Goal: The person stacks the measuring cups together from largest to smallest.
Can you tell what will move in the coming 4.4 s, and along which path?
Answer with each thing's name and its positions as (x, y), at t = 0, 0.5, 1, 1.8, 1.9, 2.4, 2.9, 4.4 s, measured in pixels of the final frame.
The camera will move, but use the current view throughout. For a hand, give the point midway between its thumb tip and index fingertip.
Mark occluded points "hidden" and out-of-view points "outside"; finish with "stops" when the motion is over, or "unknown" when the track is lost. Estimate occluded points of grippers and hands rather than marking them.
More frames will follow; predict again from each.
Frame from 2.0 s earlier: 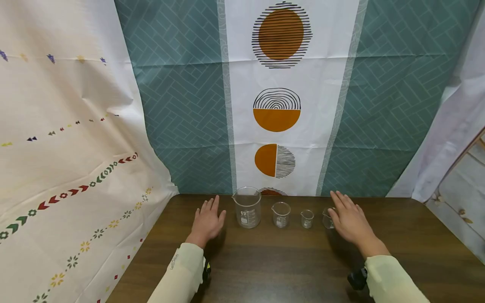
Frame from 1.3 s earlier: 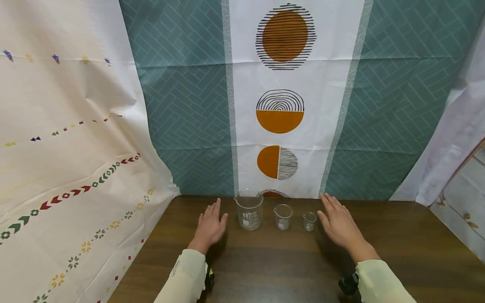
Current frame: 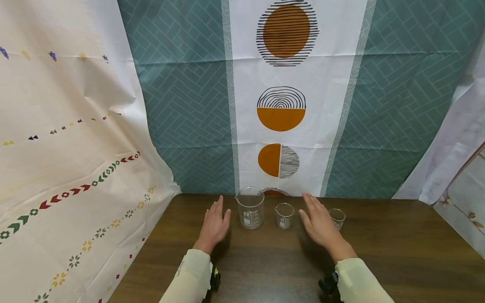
left hand: (223, 204) (224, 203) (227, 203) (230, 202) (230, 202) (231, 201) (231, 201) (235, 202)
right hand: (300, 202) (294, 202) (288, 202) (274, 202) unknown

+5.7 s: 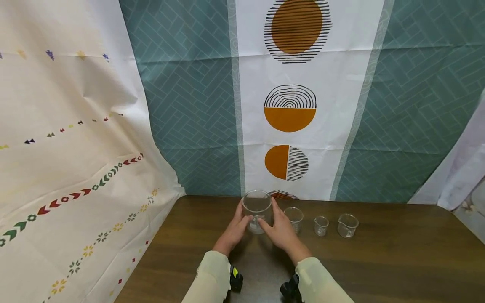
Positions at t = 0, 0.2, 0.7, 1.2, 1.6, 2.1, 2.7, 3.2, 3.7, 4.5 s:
large glass beaker: (257, 212) (257, 212) (257, 213) (257, 214) (258, 215) (258, 218) (259, 223) (261, 228) (264, 233) (266, 245)
left hand: (245, 207) (245, 207) (246, 206) (246, 208) (247, 209) (247, 212) (249, 217) (250, 221) (252, 226) (254, 238)
right hand: (264, 208) (263, 209) (263, 208) (263, 210) (264, 211) (264, 214) (267, 220) (269, 224) (271, 229) (272, 241)

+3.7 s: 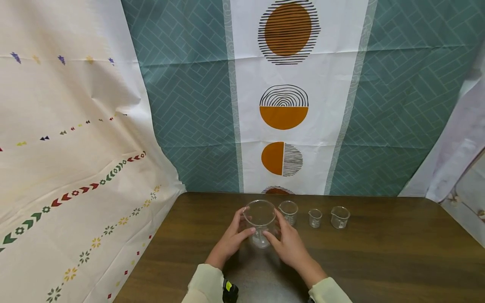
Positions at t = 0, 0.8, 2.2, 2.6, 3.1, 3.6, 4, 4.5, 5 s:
large glass beaker: (260, 224) (262, 235) (260, 247) stops
left hand: (249, 218) (251, 229) (248, 241) (248, 241) (252, 237) (252, 236) (256, 234) (258, 240) (258, 239)
right hand: (266, 220) (268, 231) (266, 246) stops

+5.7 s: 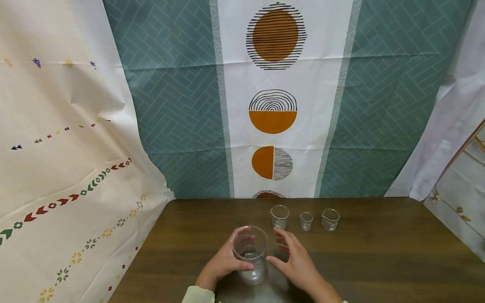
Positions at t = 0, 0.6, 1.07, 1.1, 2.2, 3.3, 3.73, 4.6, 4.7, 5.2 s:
right hand: (267, 244) (270, 240) (272, 237) (272, 237) (275, 229) (278, 225) (278, 222) (280, 218) stops

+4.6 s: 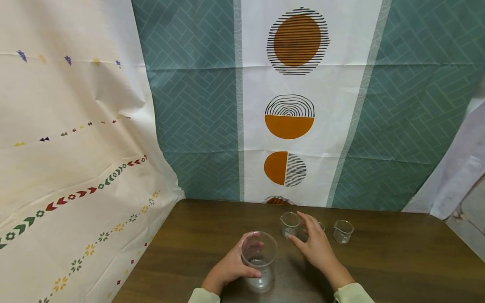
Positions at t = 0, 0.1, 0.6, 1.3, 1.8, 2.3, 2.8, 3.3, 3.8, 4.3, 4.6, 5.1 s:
right hand: (291, 225) (292, 225) (291, 223) (291, 221) (289, 221) (289, 219) (288, 219) (288, 218) (286, 218) (285, 218) stops

